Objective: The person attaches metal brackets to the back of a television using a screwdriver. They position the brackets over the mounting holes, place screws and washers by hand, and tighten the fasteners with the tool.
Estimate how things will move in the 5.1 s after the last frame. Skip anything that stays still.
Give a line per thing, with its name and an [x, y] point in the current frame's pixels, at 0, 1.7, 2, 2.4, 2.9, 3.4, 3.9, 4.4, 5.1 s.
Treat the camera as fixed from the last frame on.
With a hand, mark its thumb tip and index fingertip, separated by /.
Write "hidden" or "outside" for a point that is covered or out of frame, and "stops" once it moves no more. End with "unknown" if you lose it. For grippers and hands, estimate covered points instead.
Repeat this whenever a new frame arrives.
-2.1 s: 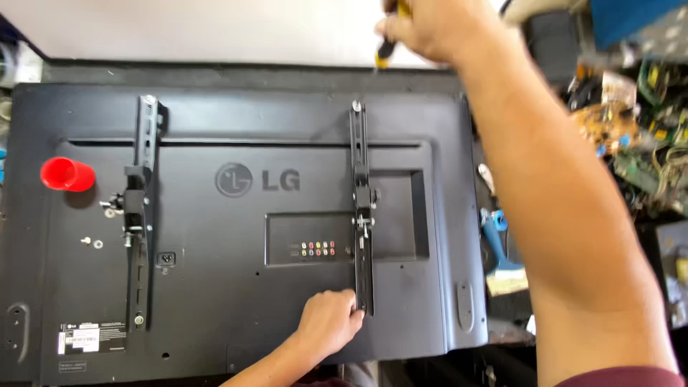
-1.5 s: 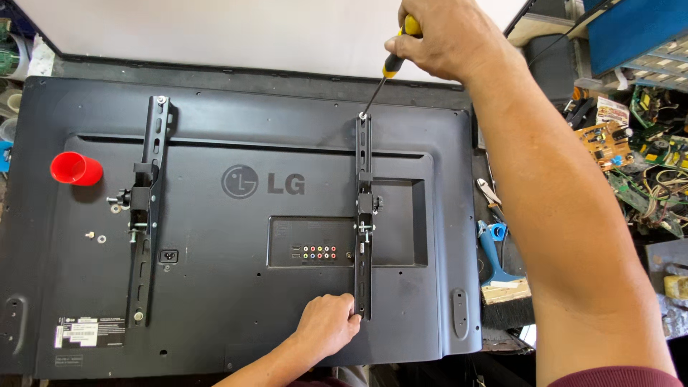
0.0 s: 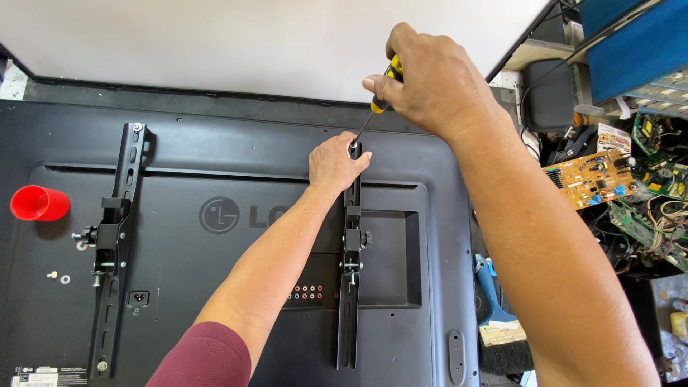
yellow and black screwdriver: [380, 103] [266, 117] [128, 284] [130, 276] [133, 266] [90, 350] [104, 358] [84, 373] [102, 374]
small silver screw: hidden hidden hidden hidden hidden hidden [52, 310] [37, 317] [56, 316]
left hand: [369, 154]/[356, 144] [0, 337]/outside [59, 258]/[54, 255] [43, 300]/[41, 276] [26, 293]/[16, 287] [41, 292]/[38, 295] [48, 292]/[44, 294] [39, 324]/[40, 314] [47, 319]/[44, 311]
right hand: [373, 88]/[393, 62] [251, 116]/[230, 81] [112, 298]/[111, 280] [79, 284]/[83, 273] [65, 270]/[67, 269] [36, 310]/[38, 299] [52, 320]/[57, 307] [31, 329]/[46, 312] [52, 329]/[64, 313]

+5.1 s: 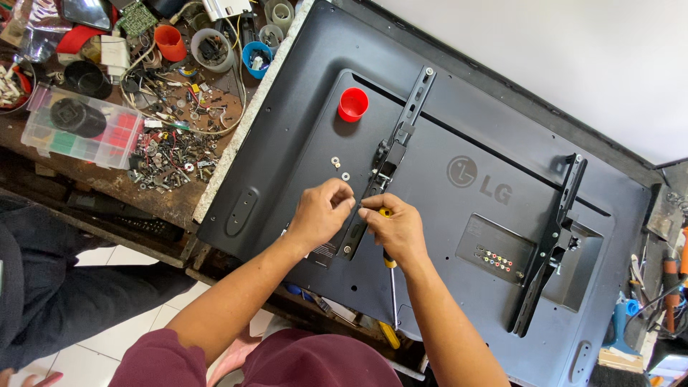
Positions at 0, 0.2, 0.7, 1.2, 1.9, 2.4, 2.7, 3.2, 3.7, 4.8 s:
yellow and black screwdriver: [390, 262] [395, 264] [402, 279] [413, 292] outside [545, 357] [535, 346] [537, 345] [539, 348] outside
small silver screw: [360, 204] [370, 209] [378, 221] [393, 231] [511, 335] [519, 335] [526, 334] [528, 335] hidden hidden
flat metal washer: [345, 176] [345, 176] [367, 200] [392, 228] [514, 337] [521, 336] [528, 335] hidden hidden hidden
left hand: [351, 203]/[352, 196] [342, 178]/[346, 171] [344, 180]/[346, 176] [386, 227]/[390, 222] [514, 347]/[509, 334] [520, 342]/[520, 332] [524, 339]/[524, 330] [527, 339]/[527, 333] [524, 333]/[522, 335] [522, 333]/[522, 330]
right hand: [360, 213]/[362, 204] [371, 212]/[373, 207] [381, 228]/[383, 220] [396, 239]/[400, 231] [512, 343]/[514, 337] [537, 354]/[533, 343] [527, 344]/[523, 337] [528, 343]/[526, 339] [531, 346]/[528, 340] outside

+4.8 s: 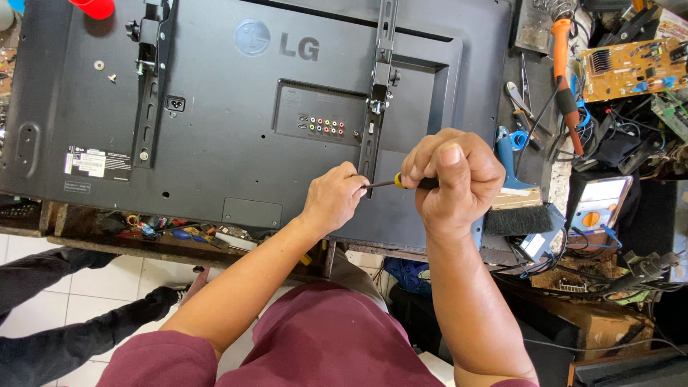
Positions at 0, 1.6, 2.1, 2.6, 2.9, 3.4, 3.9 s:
yellow and black screwdriver: [406, 181] [390, 161] [390, 152] [406, 161] [411, 168] [396, 191] [392, 183]
left hand: [363, 190]/[363, 187] [376, 182]/[374, 182] [377, 182]/[373, 183] [379, 191]/[373, 185] [380, 194]/[372, 194] [384, 199]/[376, 193] [381, 187]/[388, 188]

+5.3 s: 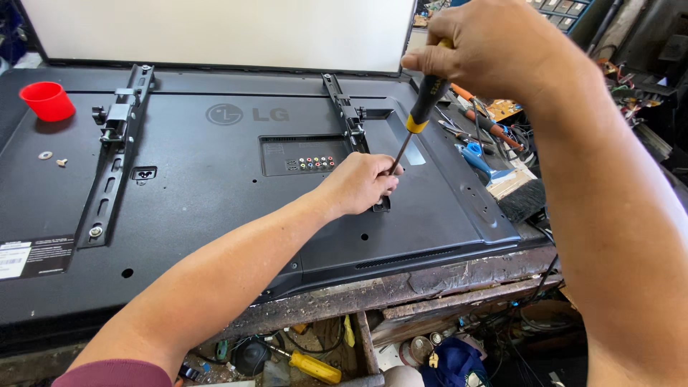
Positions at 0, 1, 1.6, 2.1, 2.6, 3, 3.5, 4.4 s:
yellow and black screwdriver: [417, 123] [416, 124] [260, 120] outside outside [4, 135] [15, 141] outside
small silver screw: [95, 230] [95, 230] [95, 230] [95, 230] [95, 230] [95, 230] [100, 243] [98, 239]
left hand: [393, 181]/[394, 185] [397, 181]/[390, 185] [263, 212]/[267, 201] [87, 235]/[94, 199] [86, 213]/[89, 203] [88, 218]/[86, 214] [62, 202]/[88, 196] [61, 195]/[74, 195]
right hand: [410, 71]/[434, 68] [461, 19]/[435, 52] unknown

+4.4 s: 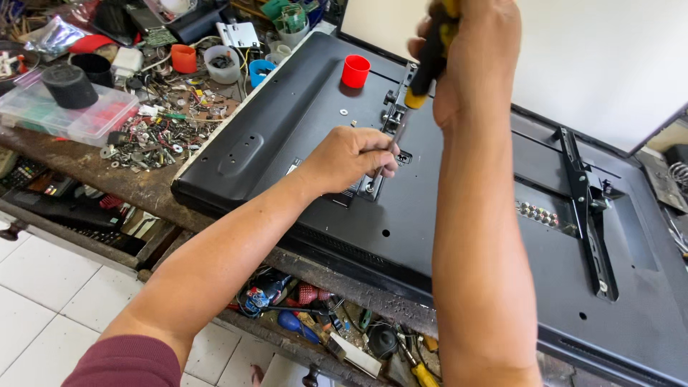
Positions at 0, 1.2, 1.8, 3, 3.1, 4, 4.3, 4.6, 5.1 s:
yellow and black screwdriver: [416, 97] [404, 102] [413, 102] [419, 100] [417, 94] [432, 107] [426, 111] [419, 112] [372, 176]
left hand: [389, 153]/[395, 156] [406, 161]/[382, 157] [391, 172]/[392, 151] [387, 171]/[390, 165] [388, 172]/[384, 166] [337, 113]/[331, 110] [345, 109]/[342, 104] [339, 113]/[338, 110] [318, 214]/[314, 209]
right hand: outside [382, 114]/[405, 114] [391, 119]/[402, 125] [395, 121]/[405, 127] [401, 119]/[395, 123] [407, 118]/[412, 126] [403, 122]/[405, 125] [403, 125]/[403, 129] [360, 195]/[361, 199]

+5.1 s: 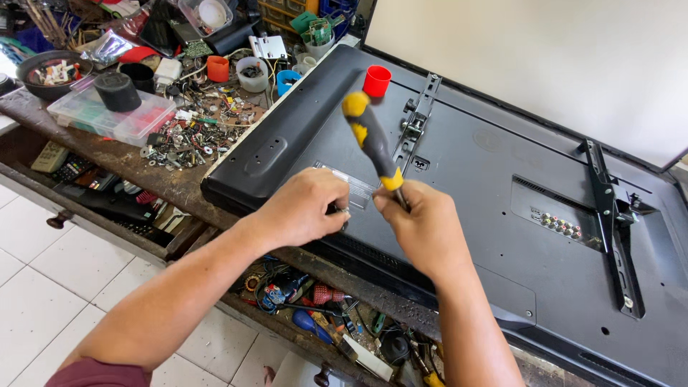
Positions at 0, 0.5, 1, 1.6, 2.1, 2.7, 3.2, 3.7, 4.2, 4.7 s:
yellow and black screwdriver: [391, 178] [341, 212] [404, 217] [405, 239] [396, 260] [401, 249] [512, 206] [557, 208] [536, 134] [466, 123]
small silver screw: hidden [263, 204] [353, 242] [377, 252] [371, 261] [378, 254] hidden hidden hidden hidden
flat metal washer: hidden hidden [368, 232] [377, 249] [372, 261] [378, 254] hidden hidden hidden hidden
left hand: [338, 214]/[334, 209] [269, 199]/[254, 199] [352, 248]/[349, 240] [382, 257]/[378, 255] [371, 272]/[366, 266] [379, 255]/[374, 248] [382, 176]/[389, 173] [385, 183]/[382, 193] [386, 188]/[389, 195] [388, 194]/[392, 190]
right hand: [379, 196]/[379, 200] [345, 238]/[356, 232] [376, 230]/[376, 224] [377, 256]/[379, 243] [374, 269]/[373, 261] [373, 265]/[374, 258] [476, 212]/[491, 192] [597, 189]/[561, 171] [533, 124]/[553, 115] [446, 118]/[474, 111]

